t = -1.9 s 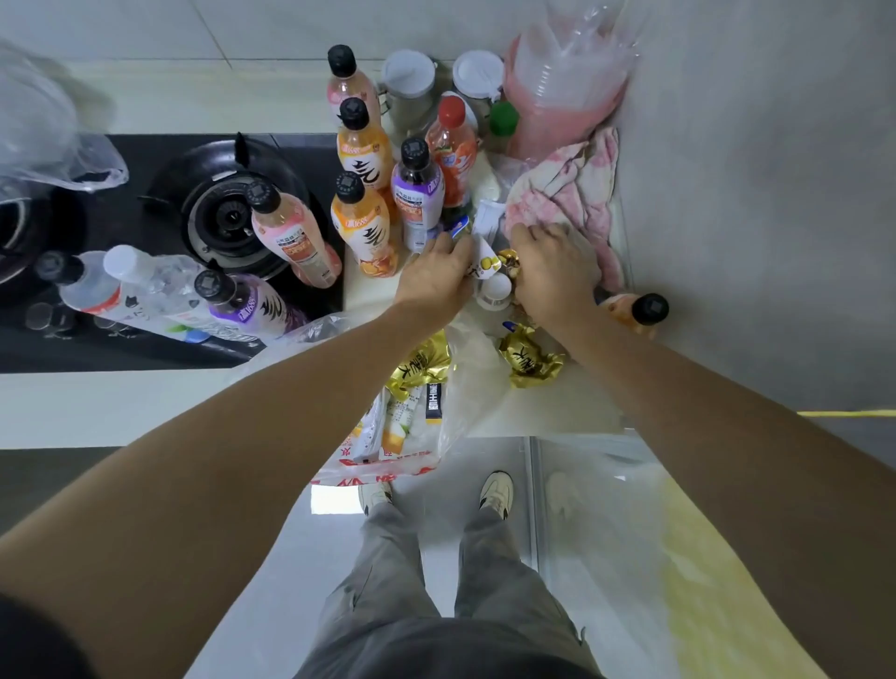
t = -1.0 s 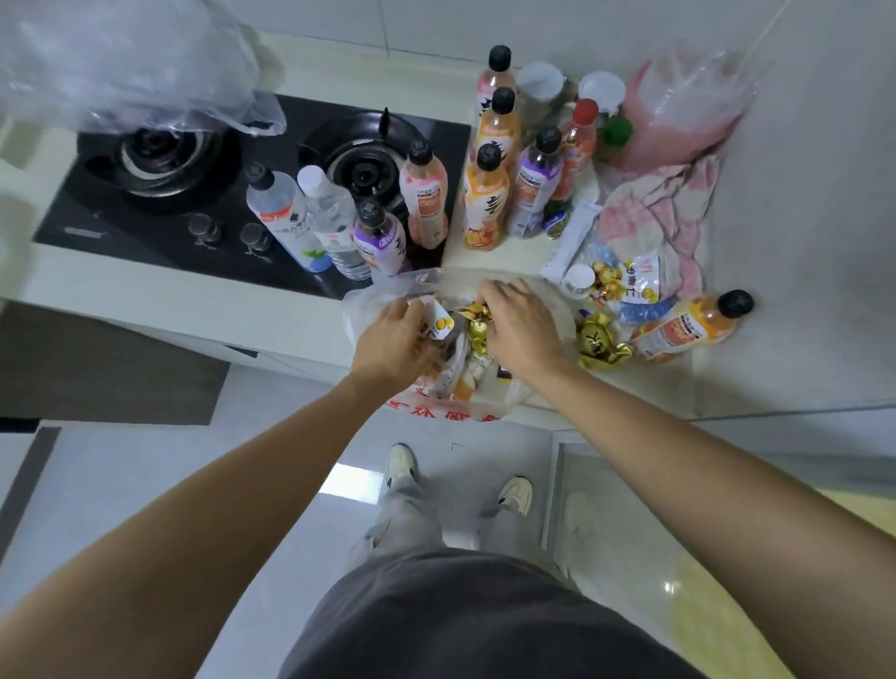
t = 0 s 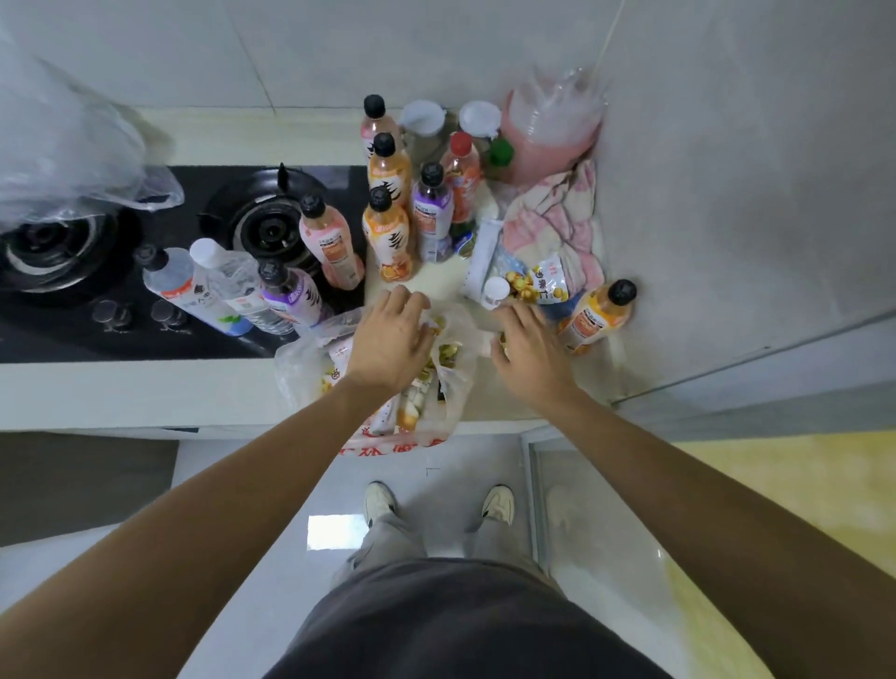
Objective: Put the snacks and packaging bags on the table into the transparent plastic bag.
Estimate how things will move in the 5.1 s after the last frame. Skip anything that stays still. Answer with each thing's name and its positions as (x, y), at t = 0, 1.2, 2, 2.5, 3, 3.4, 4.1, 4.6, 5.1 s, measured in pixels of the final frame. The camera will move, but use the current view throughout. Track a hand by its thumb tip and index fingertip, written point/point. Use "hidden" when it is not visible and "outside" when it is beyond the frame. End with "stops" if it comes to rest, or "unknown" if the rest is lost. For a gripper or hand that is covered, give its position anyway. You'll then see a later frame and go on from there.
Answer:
transparent plastic bag with red print: (392, 385) (395, 393) (395, 393) (387, 389) (388, 383) (399, 381) (419, 375) stops
crumpled gold foil wrapper: hidden (511, 349) (410, 348) (396, 351) (394, 342) (438, 346) stops
small white round container: (496, 291) (497, 288) (359, 343) hidden hidden hidden hidden hidden hidden
white and gold nut snack packet: (539, 281) (539, 281) (539, 281) (539, 281) (539, 281) (539, 281) (521, 286) (509, 289) (501, 292)
left hand: (423, 327)/(422, 312) (499, 293)/(497, 275) (373, 351)/(358, 329) (369, 371)/(359, 338) (370, 365)/(365, 336) (417, 338)/(410, 315) (480, 281)/(467, 256) (477, 277)/(480, 253) (472, 278)/(466, 259)
right hand: (498, 341)/(502, 319) (515, 369)/(517, 336) (412, 372)/(409, 339) (416, 375)/(400, 348) (393, 372)/(400, 339) (446, 349)/(458, 311) (511, 314)/(518, 289) (509, 319)/(524, 283) (493, 304)/(513, 279)

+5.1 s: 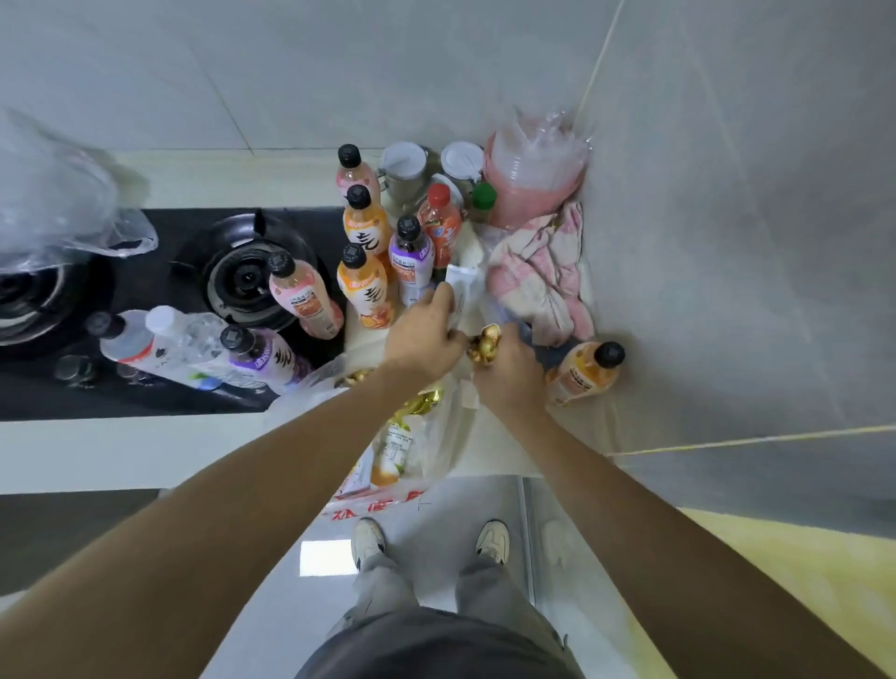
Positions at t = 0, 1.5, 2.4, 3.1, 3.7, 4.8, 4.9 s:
transparent plastic bag with red print: (392, 437) (377, 434) (394, 437) (394, 437) (394, 437) (373, 433) (374, 433)
long white sachet: (461, 291) (354, 374) (350, 385) stops
white and gold nut snack packet: (486, 344) (388, 384) (402, 423) stops
small blue and yellow packet: (495, 371) (495, 371) (495, 379) hidden hidden (391, 463) (391, 463)
small blue candy wrapper: (448, 286) (448, 286) (455, 283) (469, 324) (447, 331) hidden hidden
small white packet: (469, 395) (469, 395) (469, 395) (479, 400) (471, 375) (364, 421) (364, 421)
left hand: (453, 334)/(447, 314) (369, 406)/(353, 384) (469, 330)/(466, 287) (455, 340)/(472, 321) (444, 348)/(451, 323) (339, 431)/(330, 399) (338, 430)/(328, 401)
right hand: (477, 358)/(497, 331) (405, 394)/(415, 373) (473, 414)/(476, 380) (481, 420)/(485, 389) (476, 393)/(487, 374) (378, 417)/(377, 384) (387, 397)/(390, 376)

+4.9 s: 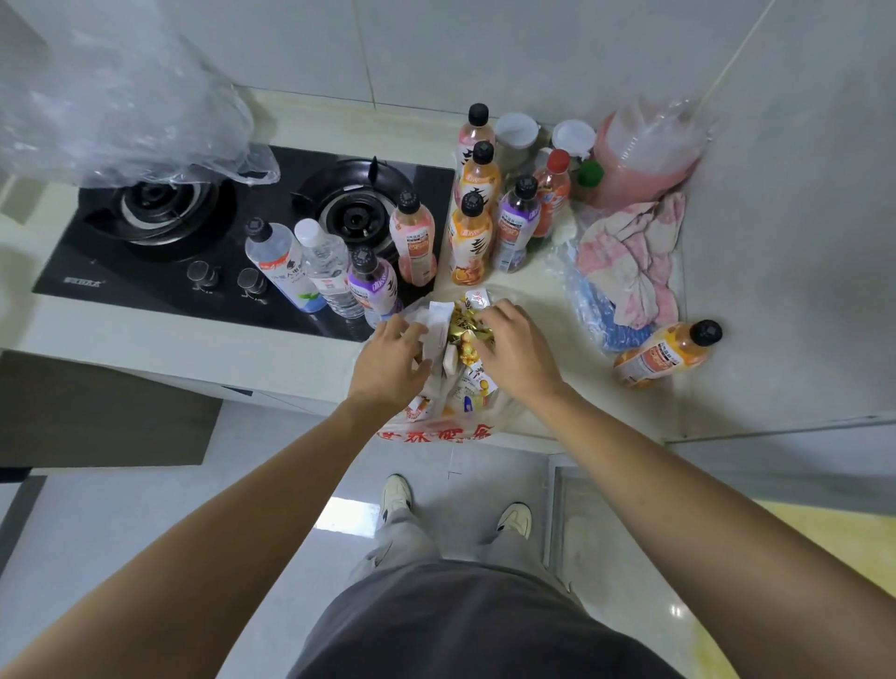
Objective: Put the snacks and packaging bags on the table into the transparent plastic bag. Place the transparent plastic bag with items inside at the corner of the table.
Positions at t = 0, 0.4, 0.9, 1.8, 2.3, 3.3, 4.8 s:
transparent plastic bag with red print: (448, 378) (448, 373) (447, 371) (446, 368) (453, 356) (510, 268) (346, 47)
left hand: (427, 362)/(421, 336) (409, 370)/(394, 349) (383, 380)/(371, 364) (415, 329)/(396, 351) (464, 228)/(451, 260) (491, 72)/(477, 106) outside
right hand: (477, 340)/(482, 322) (510, 360)/(500, 347) (516, 352)/(522, 362) (494, 309)/(498, 326) (573, 240)/(554, 255) (656, 80)/(630, 108) outside

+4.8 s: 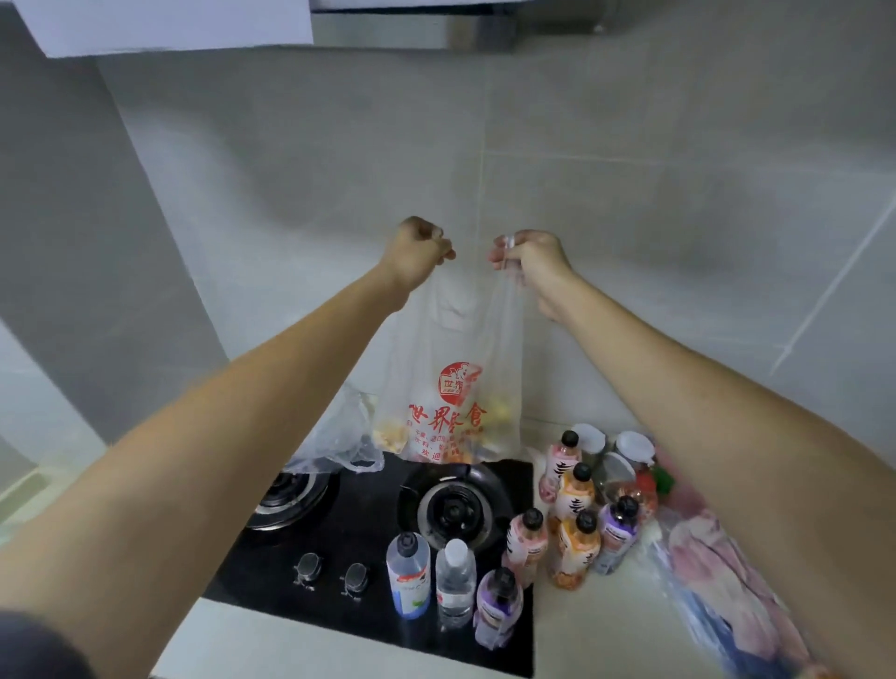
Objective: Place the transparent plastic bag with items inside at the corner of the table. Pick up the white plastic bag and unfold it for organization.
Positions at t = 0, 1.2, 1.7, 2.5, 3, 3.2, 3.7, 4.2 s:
transparent plastic bag with red print: (455, 378) (461, 404) (431, 430) stops
white plastic bag with green print: (20, 593) (20, 593) (20, 593) (20, 593) (20, 593) (20, 593) (35, 608) (2, 592)
left hand: (440, 249)/(440, 241) (428, 311)/(420, 300) (308, 431)/(286, 405) outside outside outside outside outside
right hand: (514, 261)/(504, 251) (482, 321)/(484, 323) (360, 407)/(363, 384) outside outside outside outside outside

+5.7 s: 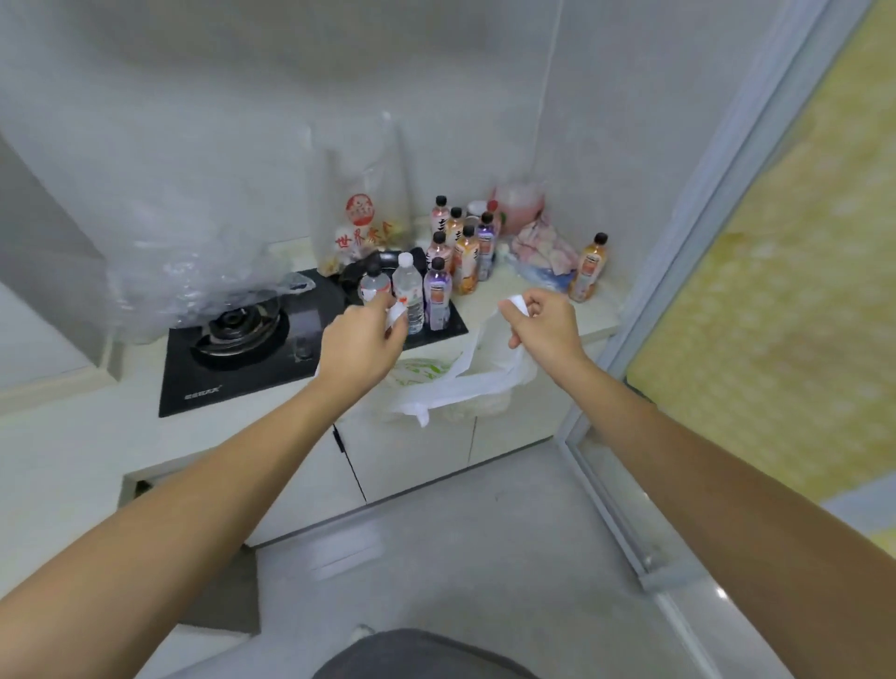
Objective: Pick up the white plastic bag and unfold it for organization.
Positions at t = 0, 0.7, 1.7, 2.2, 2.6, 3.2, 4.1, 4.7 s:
white plastic bag with green print: (455, 381) (547, 304) (513, 247) (526, 245) (517, 249) (515, 293) (510, 309) (509, 311)
left hand: (402, 312)/(390, 311) (506, 171)/(497, 178) (499, 207)/(499, 175) (509, 231)/(506, 218) (513, 231)/(505, 224) (506, 273)/(499, 265) (508, 322)/(485, 294) (491, 322)/(481, 306)
right hand: (505, 305)/(528, 320) (553, 192)/(560, 205) (538, 191)/(542, 183) (570, 180)/(585, 189) (561, 198)/(556, 180) (535, 271)/(520, 253) (550, 303)/(545, 293) (562, 318)/(559, 297)

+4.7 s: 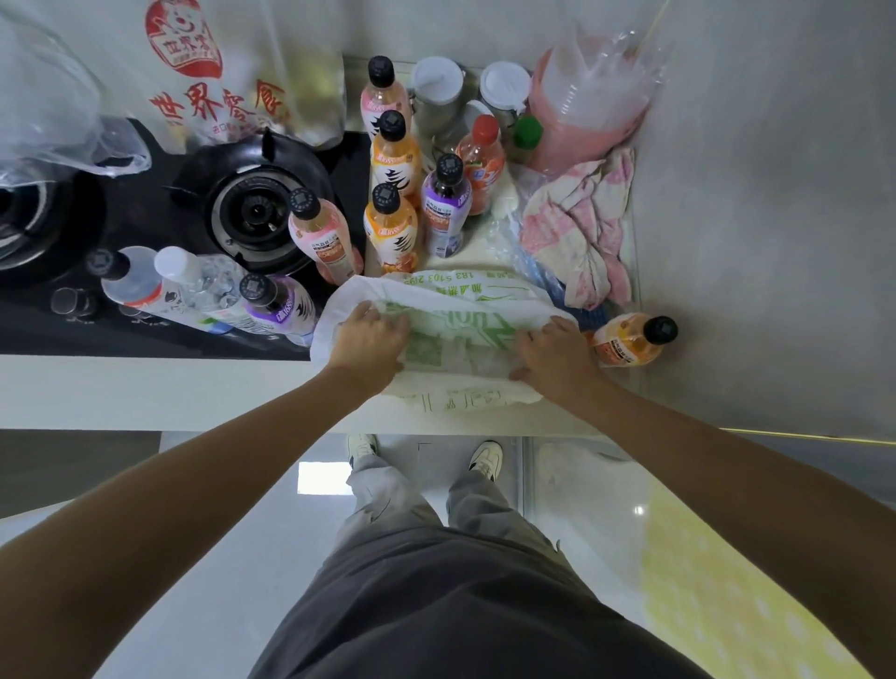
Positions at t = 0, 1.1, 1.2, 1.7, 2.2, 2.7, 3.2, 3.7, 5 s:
left hand: (395, 369)/(393, 330) (404, 397)/(417, 310) (407, 392)/(414, 307) (441, 394)/(444, 360) (465, 447)/(483, 436) (469, 451)/(478, 428) (439, 376)/(452, 296) (389, 396)/(384, 310) (388, 387)/(370, 327)
right hand: (526, 396)/(540, 359) (523, 407)/(497, 325) (520, 418)/(489, 321) (493, 336)/(467, 331) (494, 299)/(451, 279) (500, 292)/(476, 278) (480, 387)/(487, 326) (507, 414)/(510, 323) (510, 399)/(531, 344)

